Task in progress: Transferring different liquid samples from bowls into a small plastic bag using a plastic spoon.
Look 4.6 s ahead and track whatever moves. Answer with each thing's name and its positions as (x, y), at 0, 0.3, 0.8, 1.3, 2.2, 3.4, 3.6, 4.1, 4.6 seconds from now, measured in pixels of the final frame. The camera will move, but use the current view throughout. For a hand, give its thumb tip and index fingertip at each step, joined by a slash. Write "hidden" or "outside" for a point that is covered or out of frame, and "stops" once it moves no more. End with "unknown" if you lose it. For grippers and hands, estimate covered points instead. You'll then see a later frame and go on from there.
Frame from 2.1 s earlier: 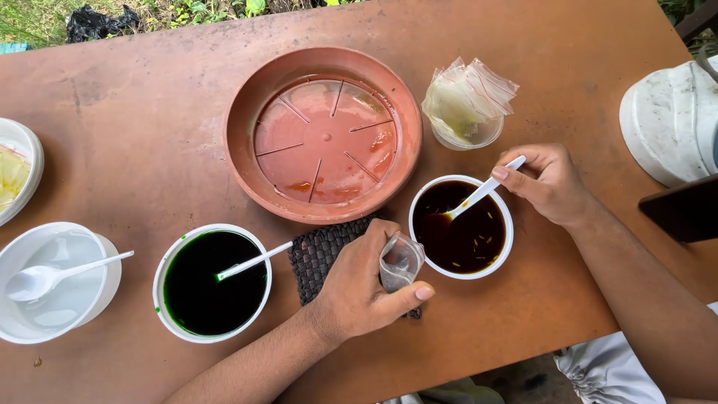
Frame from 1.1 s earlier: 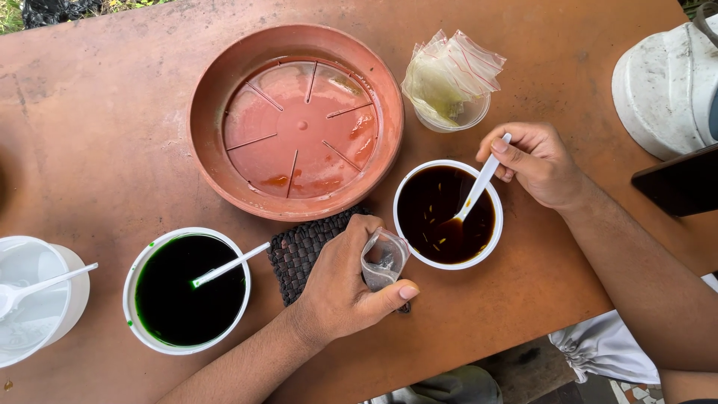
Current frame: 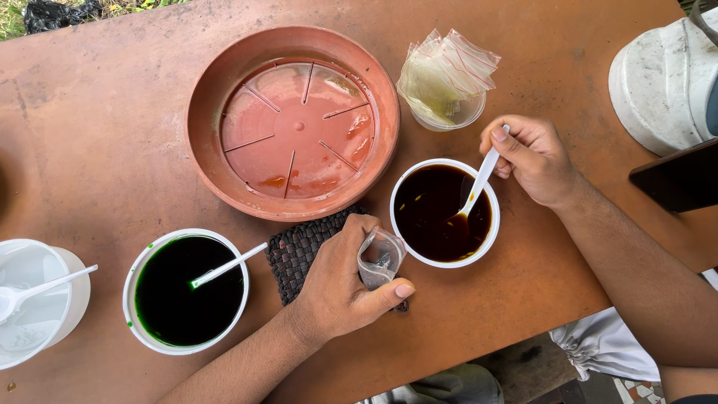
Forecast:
white plastic spoon with yellow stain: (479, 185) (460, 182) (469, 158) (483, 182) (473, 156) (465, 167) (466, 164) (478, 160) (484, 158)
right hand: (492, 130)/(486, 154) (484, 137)/(472, 159) (504, 117)/(490, 134) (496, 128)/(489, 153) (511, 110)/(496, 133) (494, 131)/(483, 143) (501, 128)/(483, 139) (529, 102)/(504, 131) (538, 97)/(514, 127)

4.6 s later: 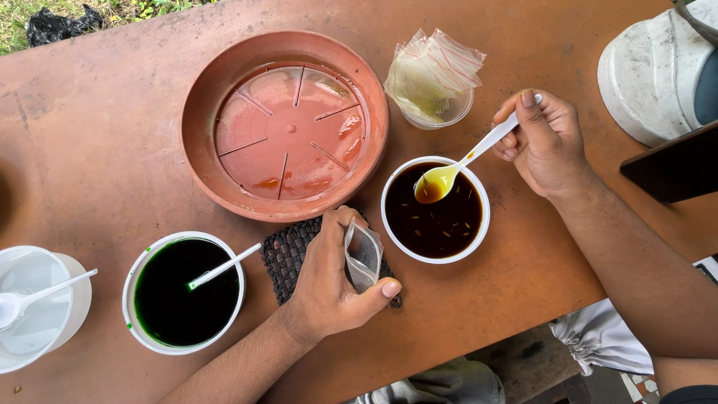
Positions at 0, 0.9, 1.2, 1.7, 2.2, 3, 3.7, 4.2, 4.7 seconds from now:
white plastic spoon with yellow stain: (472, 155) (476, 156) (441, 177) (385, 299) (438, 181) (448, 162) (445, 168) (446, 168) (461, 180)
small clear plastic zip bag: (362, 255) (366, 257) (366, 259) (371, 267) (350, 256) (365, 264) (366, 266) (367, 267) (368, 260)
left hand: (397, 283)/(365, 235) (398, 274)/(364, 242) (403, 275)/(359, 239) (405, 286)/(361, 243) (388, 271)/(350, 238) (407, 293)/(364, 244) (407, 295)/(366, 253) (406, 296)/(366, 251) (409, 287)/(364, 245)
right hand: (523, 92)/(501, 123) (525, 65)/(502, 104) (485, 84)/(460, 128) (397, 317)/(393, 298) (494, 87)/(465, 127) (492, 92)/(469, 124) (478, 98)/(459, 132) (481, 97)/(462, 133) (501, 99)/(486, 136)

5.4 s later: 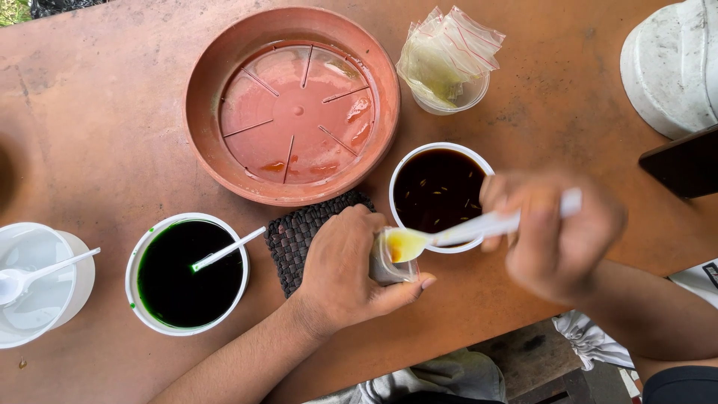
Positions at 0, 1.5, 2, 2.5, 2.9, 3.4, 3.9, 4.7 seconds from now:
white plastic spoon with yellow stain: (466, 231) (459, 157) (460, 157) (475, 153) (484, 170) (470, 203) (511, 182) (458, 183)
small clear plastic zip bag: (394, 258) (374, 238) (373, 238) (377, 241) (379, 240) (381, 244) (370, 241) (361, 243)
left hand: (430, 279)/(388, 231) (411, 258)/(380, 214) (408, 259)/(380, 212) (419, 270)/(377, 220) (423, 271)/(375, 222) (423, 270)/(375, 219) (413, 260)/(367, 227) (404, 261)/(359, 221)
right hand: (533, 195)/(505, 211) (498, 80)/(477, 120) (504, 76)/(481, 116) (524, 68)/(502, 111) (554, 86)/(522, 132) (542, 146)/(511, 172) (610, 116)/(557, 145) (526, 175)/(570, 137)

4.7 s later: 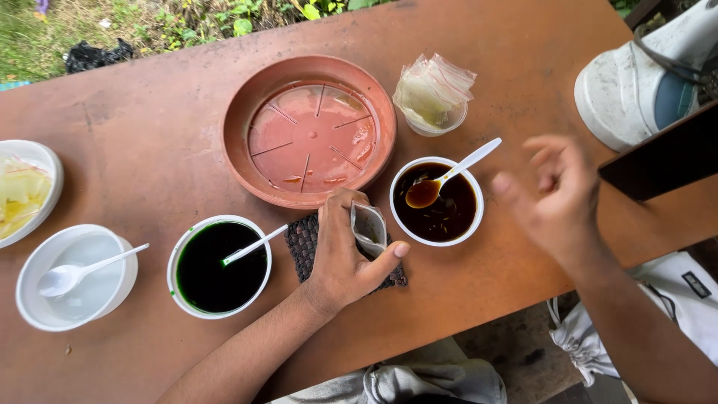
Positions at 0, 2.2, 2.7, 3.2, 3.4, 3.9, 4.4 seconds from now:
small clear plastic zip bag: (368, 230) (381, 200) (330, 222) (324, 245) (331, 240) (356, 239) (376, 225)
right hand: (498, 178)/(529, 147) (401, 198)/(428, 191) (346, 222)/(386, 210) (334, 250)/(366, 263) (333, 254)/(365, 259) (445, 155)/(444, 143) (459, 167)/(462, 149)

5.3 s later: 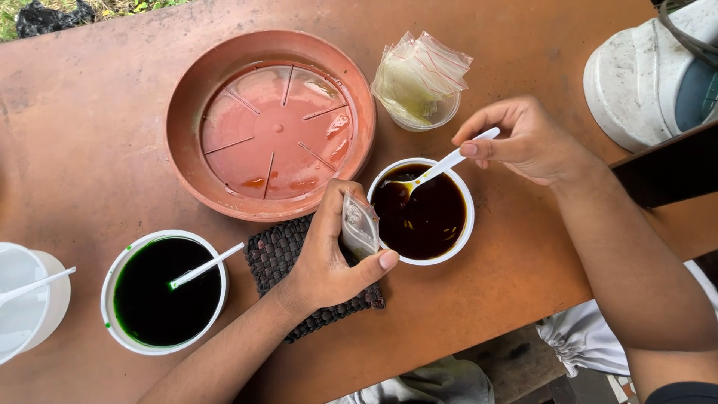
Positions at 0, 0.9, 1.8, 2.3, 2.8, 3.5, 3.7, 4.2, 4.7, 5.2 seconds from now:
white plastic spoon with yellow stain: (440, 167) (443, 155) (463, 160) (454, 208) (421, 291) (490, 152) (450, 158) (440, 163) (446, 161) (469, 165)
small clear plastic zip bag: (360, 228) (355, 224) (368, 230) (374, 244) (380, 259) (364, 239) (373, 239) (369, 236) (368, 237) (371, 231)
left hand: (391, 250)/(367, 209) (386, 241)/(366, 201) (404, 257)/(360, 214) (411, 268)/(358, 218) (417, 277)/(369, 239) (396, 265)/(363, 225) (407, 263)/(369, 218) (401, 260)/(366, 215) (403, 269)/(368, 219) (400, 255)/(366, 213)
right hand: (462, 150)/(459, 141) (477, 111)/(461, 114) (516, 110)/(504, 118) (518, 184)/(502, 182) (462, 306)/(472, 324) (567, 92)/(546, 106) (493, 98)/(481, 115) (476, 102)/(462, 125) (483, 100)/(469, 123) (519, 96)/(500, 117)

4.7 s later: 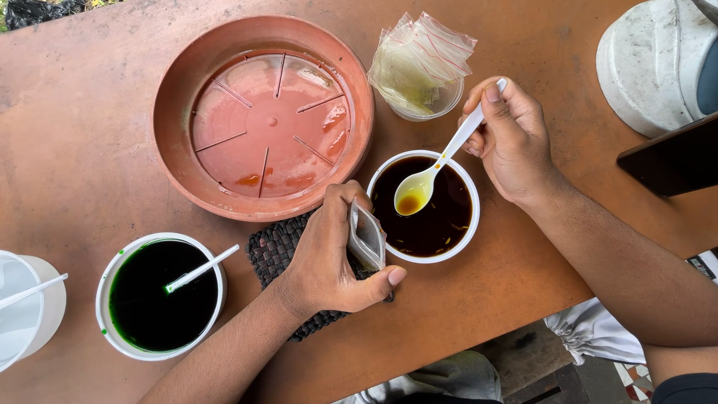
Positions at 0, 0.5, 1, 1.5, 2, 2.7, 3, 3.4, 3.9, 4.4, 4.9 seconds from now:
white plastic spoon with yellow stain: (448, 153) (472, 158) (459, 170) (441, 244) (474, 154) (445, 168) (445, 171) (451, 175) (479, 170) (464, 173) (461, 182)
left hand: (403, 272)/(366, 218) (400, 255)/(363, 212) (405, 257)/(364, 213) (408, 258)/(365, 212) (403, 255)/(362, 214) (402, 254)/(361, 214) (402, 255)/(361, 214) (403, 255)/(362, 213) (406, 257)/(361, 215) stops
right hand: (487, 86)/(472, 111) (527, 81)/(506, 105) (531, 107)/(509, 127) (517, 263)/(499, 243) (554, 84)/(524, 109) (477, 99)/(460, 132) (475, 101)/(459, 134) (477, 99)/(464, 134) (529, 88)/(509, 119) (538, 101)/(506, 130) (545, 129)/(510, 151)

